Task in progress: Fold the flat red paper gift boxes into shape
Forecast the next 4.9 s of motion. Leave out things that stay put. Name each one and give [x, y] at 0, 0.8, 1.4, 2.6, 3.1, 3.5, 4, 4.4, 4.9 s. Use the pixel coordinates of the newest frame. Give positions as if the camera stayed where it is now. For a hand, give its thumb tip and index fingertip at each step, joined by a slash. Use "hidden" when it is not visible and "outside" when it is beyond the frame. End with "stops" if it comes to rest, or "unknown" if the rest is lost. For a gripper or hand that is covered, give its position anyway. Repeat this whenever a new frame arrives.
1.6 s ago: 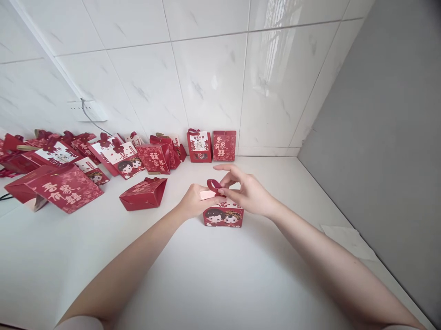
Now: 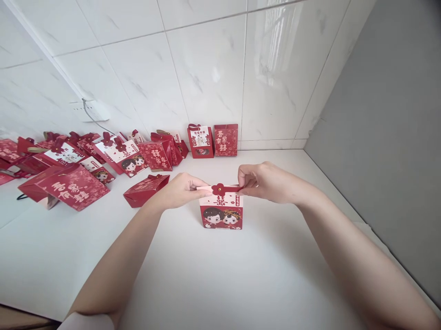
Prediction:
red and white gift box with cartoon couple: [222, 207] [220, 208] [218, 182] [217, 176] [219, 177] [219, 177] [219, 177] [217, 174] [212, 176]
left hand: [212, 192]/[198, 202] [224, 194]/[222, 191] [208, 176]/[208, 172] [203, 177]/[211, 175] [204, 178]/[213, 177] [205, 178]/[212, 177] [204, 178]/[212, 176] [203, 177]/[202, 172] [203, 180]/[216, 175]
right hand: [242, 193]/[248, 190] [232, 194]/[237, 196] [226, 184]/[226, 180] [231, 186]/[226, 175] [231, 197]/[228, 174] [231, 196]/[227, 178] [231, 196]/[227, 178] [232, 193]/[229, 175] [226, 197]/[220, 180]

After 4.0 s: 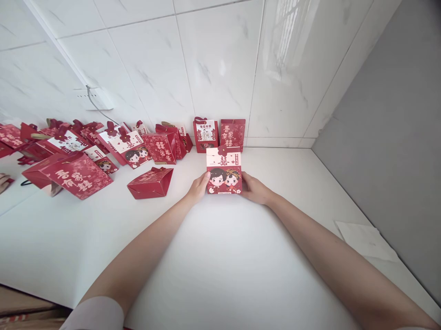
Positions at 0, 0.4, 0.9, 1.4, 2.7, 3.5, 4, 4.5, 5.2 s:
red and white gift box with cartoon couple: [224, 171] [222, 169] [218, 170] [221, 177] [225, 172] [226, 173] [224, 181] [216, 187] [217, 195]
left hand: [209, 172]/[216, 171] [208, 171]/[207, 166] [208, 174]/[221, 169] [212, 171]/[210, 166] [221, 186]/[217, 173] [222, 186]/[217, 173] [211, 176]/[212, 172] [204, 165]/[208, 169] [217, 180]/[218, 181]
right hand: [235, 191]/[232, 174] [237, 189]/[234, 170] [230, 193]/[226, 175] [234, 188]/[234, 165] [236, 188]/[235, 174] [236, 188]/[235, 174] [238, 187]/[233, 185] [228, 195]/[222, 188] [229, 192]/[227, 177]

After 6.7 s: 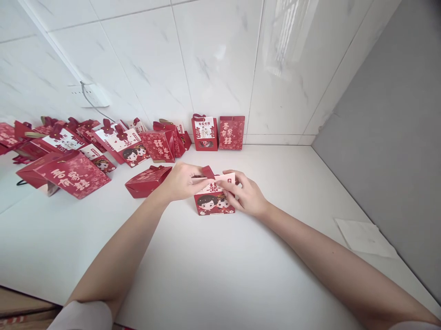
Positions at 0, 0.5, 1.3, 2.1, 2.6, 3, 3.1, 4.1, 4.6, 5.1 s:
red and white gift box with cartoon couple: [215, 195] [216, 196] [218, 204] [222, 172] [222, 172] [222, 173] [222, 173] [228, 167] [200, 154] [223, 168]
left hand: [211, 181]/[210, 182] [212, 182]/[212, 183] [214, 191]/[206, 195] [205, 169]/[213, 165] [208, 170]/[213, 167] stops
right hand: [228, 192]/[217, 184] [227, 194]/[220, 183] [219, 190]/[219, 188] [236, 174]/[233, 166] [233, 178]/[231, 165] [233, 178]/[231, 171] [233, 179]/[231, 171] [232, 183]/[232, 184] [221, 204]/[211, 186] [227, 183]/[230, 164]

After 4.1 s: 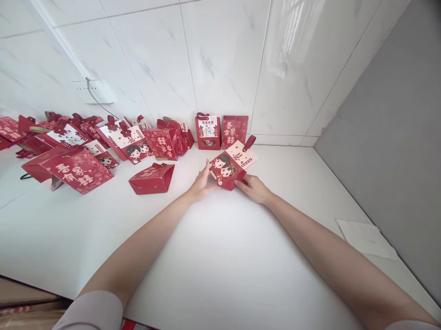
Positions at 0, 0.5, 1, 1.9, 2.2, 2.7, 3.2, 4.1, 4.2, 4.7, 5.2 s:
red and white gift box with cartoon couple: [231, 166] [203, 152] [226, 166] [220, 170] [219, 170] [227, 163] [229, 172] [222, 170] [219, 166] [224, 178] [219, 207]
right hand: [235, 181]/[234, 183] [224, 202]/[214, 184] [230, 181]/[233, 163] [229, 180]/[231, 182] [232, 181]/[233, 184] [236, 173]/[233, 173] [234, 177]/[232, 171] [232, 189]/[221, 175] [231, 189]/[228, 167] [236, 176]/[232, 168] [230, 190]/[227, 183]

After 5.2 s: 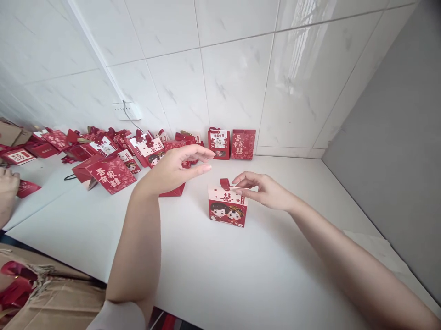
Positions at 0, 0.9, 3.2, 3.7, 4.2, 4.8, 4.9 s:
red and white gift box with cartoon couple: [228, 206] [237, 211] hidden hidden hidden hidden hidden
red floral gift box with gold characters: [172, 189] [172, 189] [172, 189] [172, 189] [172, 189] [211, 186] [220, 189]
left hand: [212, 171]/[215, 158] [233, 196]/[234, 199] unknown
right hand: [238, 192]/[235, 187] [252, 194]/[242, 198] [229, 230]/[229, 234] [228, 229]/[228, 235] [225, 224]/[225, 232] [232, 203]/[233, 188] [235, 198]/[243, 181]

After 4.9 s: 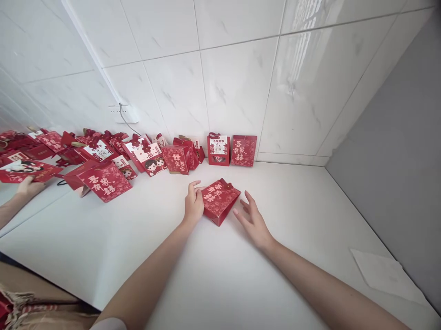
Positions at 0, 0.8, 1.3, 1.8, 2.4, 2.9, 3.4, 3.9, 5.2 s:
red floral gift box with gold characters: [220, 201] [230, 205] [232, 204] [233, 206] [231, 204] [227, 195] [230, 189] [234, 185] [229, 194]
left hand: [199, 188]/[201, 182] [234, 218]/[229, 197] [233, 217]/[227, 198] [232, 218]/[228, 199] [224, 203]/[220, 195] [214, 191]/[220, 186] [216, 192]/[218, 195] [223, 207]/[223, 187] [218, 195]/[221, 191]
right hand: [235, 211]/[245, 192] [228, 199]/[222, 179] [257, 186]/[250, 185] [256, 194]/[251, 195] [237, 177]/[236, 173] [236, 207]/[232, 192] [241, 206]/[244, 182] [240, 208]/[242, 185] [240, 210]/[245, 184]

